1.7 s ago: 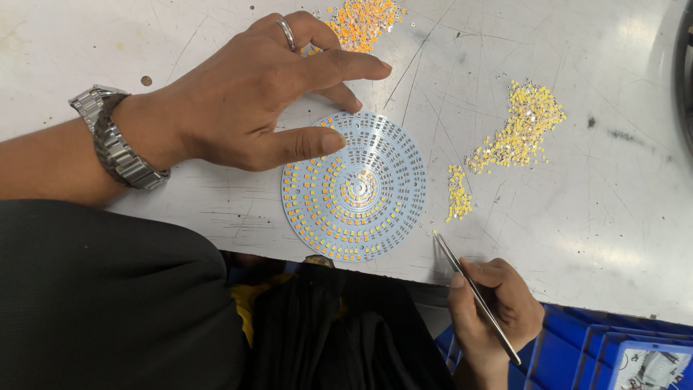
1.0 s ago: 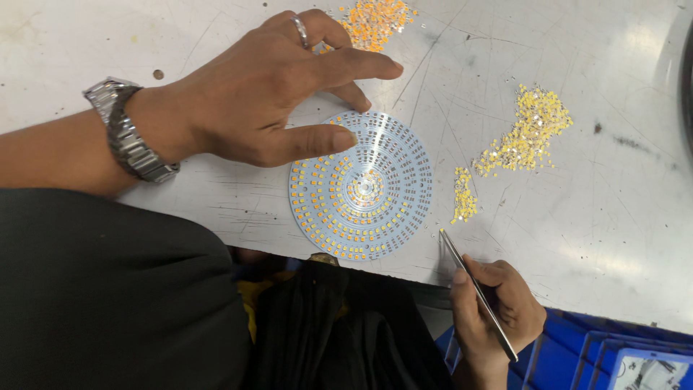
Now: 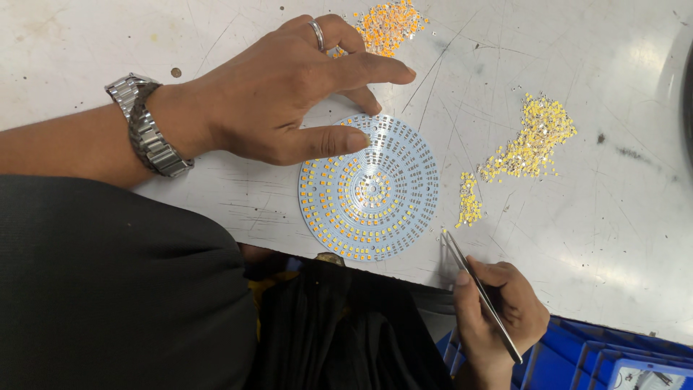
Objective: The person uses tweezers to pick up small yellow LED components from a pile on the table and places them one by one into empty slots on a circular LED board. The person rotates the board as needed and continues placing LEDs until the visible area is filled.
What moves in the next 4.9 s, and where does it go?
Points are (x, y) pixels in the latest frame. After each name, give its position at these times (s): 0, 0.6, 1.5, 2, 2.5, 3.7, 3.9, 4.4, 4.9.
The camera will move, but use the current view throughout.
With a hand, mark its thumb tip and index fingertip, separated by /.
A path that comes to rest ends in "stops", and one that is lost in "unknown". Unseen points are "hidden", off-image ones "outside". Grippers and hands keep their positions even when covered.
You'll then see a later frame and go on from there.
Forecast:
metal tweezers: (484, 298) (439, 311) (481, 295) (485, 297) (483, 293) (507, 297) (502, 296) (503, 293) (486, 299)
small yellow LED chip: (444, 231) (398, 247) hidden hidden hidden hidden hidden hidden hidden
right hand: (464, 267)/(472, 267) (417, 281)/(432, 282) (464, 266)/(475, 264) (469, 268)/(477, 268) (468, 266)/(475, 263) (486, 268)/(495, 264) (485, 269)/(493, 266) (487, 263)/(495, 262) (466, 267)/(472, 268)

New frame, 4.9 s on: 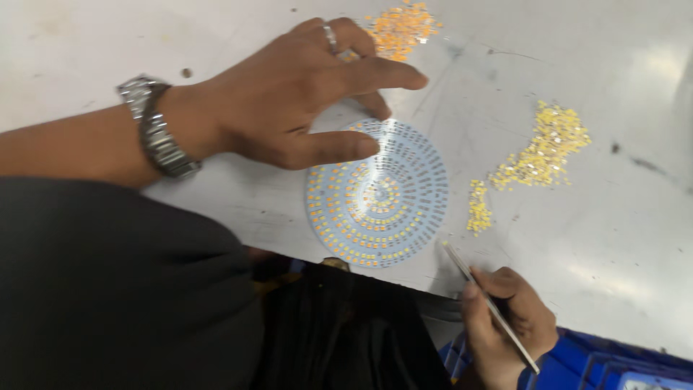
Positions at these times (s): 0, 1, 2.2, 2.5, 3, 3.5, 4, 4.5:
metal tweezers: (493, 309) (528, 306) (512, 309) (512, 308) (516, 306) (520, 304) (519, 302) (509, 297)
left hand: (371, 152)/(416, 78) (364, 154)/(411, 79) (353, 161)/(401, 86) (354, 163)/(401, 88) (361, 157)/(408, 81) (362, 158)/(409, 82) (363, 156)/(409, 81) (374, 152)/(415, 79)
right hand: (472, 275)/(479, 276) (500, 269)/(500, 263) (494, 282)/(504, 276) (496, 279)/(505, 275) (497, 276)/(504, 272) (502, 273)/(510, 269) (501, 271)/(511, 266) (483, 273)/(491, 264)

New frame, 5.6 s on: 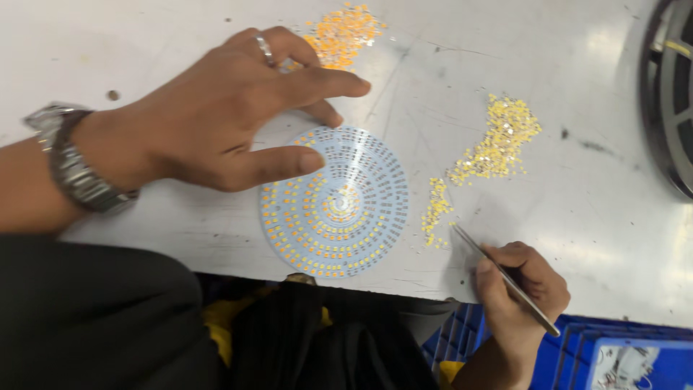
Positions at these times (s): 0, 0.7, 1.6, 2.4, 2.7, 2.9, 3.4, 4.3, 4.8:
metal tweezers: (507, 281) (497, 281) (458, 286) (479, 270) (460, 276) (460, 277) (486, 275) (486, 273) (480, 261)
right hand: (481, 258)/(487, 251) (476, 258)/(482, 251) (435, 268)/(442, 262) (453, 251)/(462, 243) (431, 265)/(436, 254) (428, 265)/(435, 254) (459, 256)/(466, 249) (459, 252)/(466, 243) (452, 249)/(456, 240)

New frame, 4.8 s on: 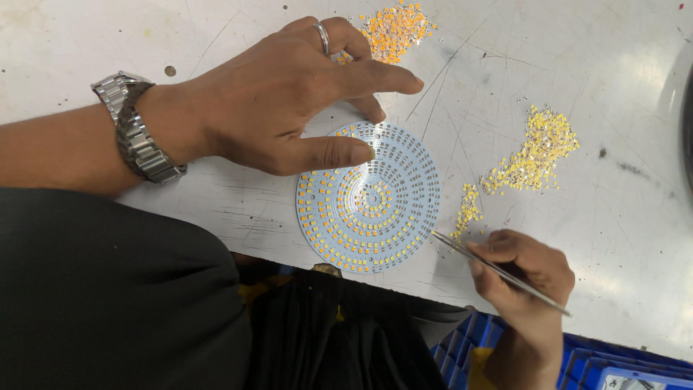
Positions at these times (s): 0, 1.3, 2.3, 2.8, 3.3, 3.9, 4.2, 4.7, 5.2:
metal tweezers: (501, 273) (515, 275) (513, 265) (497, 264) (473, 268) (516, 273) (516, 243) (505, 250) (507, 250)
circular LED board: (368, 197) (367, 199) (368, 198) (369, 203) (370, 209) (367, 211) stops
left hand: (367, 162)/(412, 81) (363, 164)/(407, 87) (369, 164)/(414, 84) (371, 181)/(426, 97) (368, 184)/(431, 99) (361, 185)/(423, 98) (356, 191)/(418, 104) stops
right hand: (473, 259)/(478, 250) (486, 251)/(492, 247) (481, 250)/(486, 242) (466, 252)/(473, 239) (443, 258)/(450, 245) (475, 245)/(481, 238) (492, 223)/(496, 216) (479, 230)/(484, 224) (482, 230)/(489, 223)

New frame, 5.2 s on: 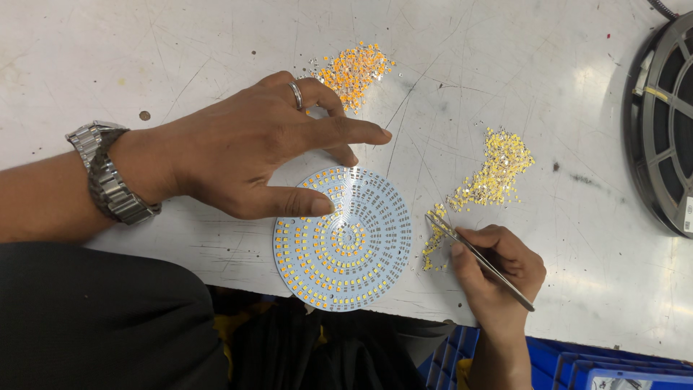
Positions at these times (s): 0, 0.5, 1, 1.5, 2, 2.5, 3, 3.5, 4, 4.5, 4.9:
metal tweezers: (481, 261) (481, 261) (458, 281) (453, 276) (492, 258) (487, 257) (461, 268) (457, 260) (508, 254) (509, 280) (503, 281)
left hand: (333, 213)/(384, 133) (336, 214)/(387, 131) (345, 216)/(396, 134) (345, 216)/(396, 137) (333, 220)/(385, 138) (335, 215)/(385, 139) (342, 210)/(391, 132) (343, 211)/(390, 133) (337, 213)/(388, 136) (323, 216)/(372, 136) (322, 217)/(371, 138)
right hand: (457, 244)/(463, 236) (458, 244)/(462, 238) (429, 268)/(438, 260) (424, 266)/(427, 256) (465, 241)/(474, 236) (460, 239)/(470, 235) (432, 255)/(441, 250) (422, 256)/(428, 245) (466, 235)/(476, 229) (482, 263)/(486, 256) (479, 265)/(484, 257)

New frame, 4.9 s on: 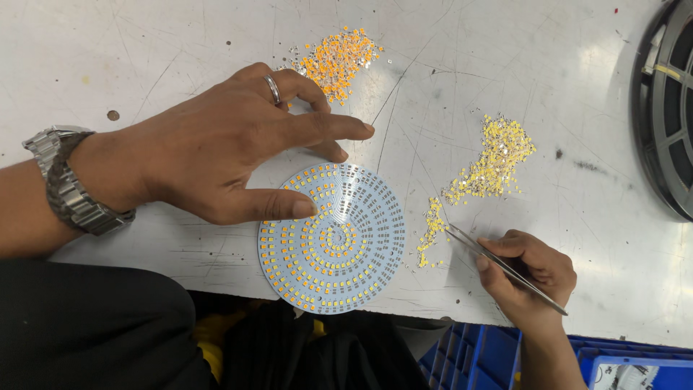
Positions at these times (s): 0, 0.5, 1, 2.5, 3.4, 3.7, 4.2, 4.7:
metal tweezers: (506, 270) (517, 272) (464, 281) (484, 287) (478, 280) (489, 293) (484, 281) (460, 327)
small yellow LED chip: hidden (453, 230) (394, 248) hidden hidden hidden hidden hidden
left hand: (313, 213)/(362, 128) (324, 210)/(374, 120) (333, 204)/(381, 121) (322, 210)/(369, 123) (325, 209)/(374, 123) (319, 209)/(369, 123) (323, 209)/(370, 123) (330, 205)/(376, 118)
right hand: (480, 254)/(486, 246) (484, 255)/(490, 248) (432, 272)/(440, 260) (456, 272)/(462, 262) (447, 267)/(453, 256) (464, 274)/(469, 267) (458, 263)/(464, 255) (431, 301)/(440, 297)

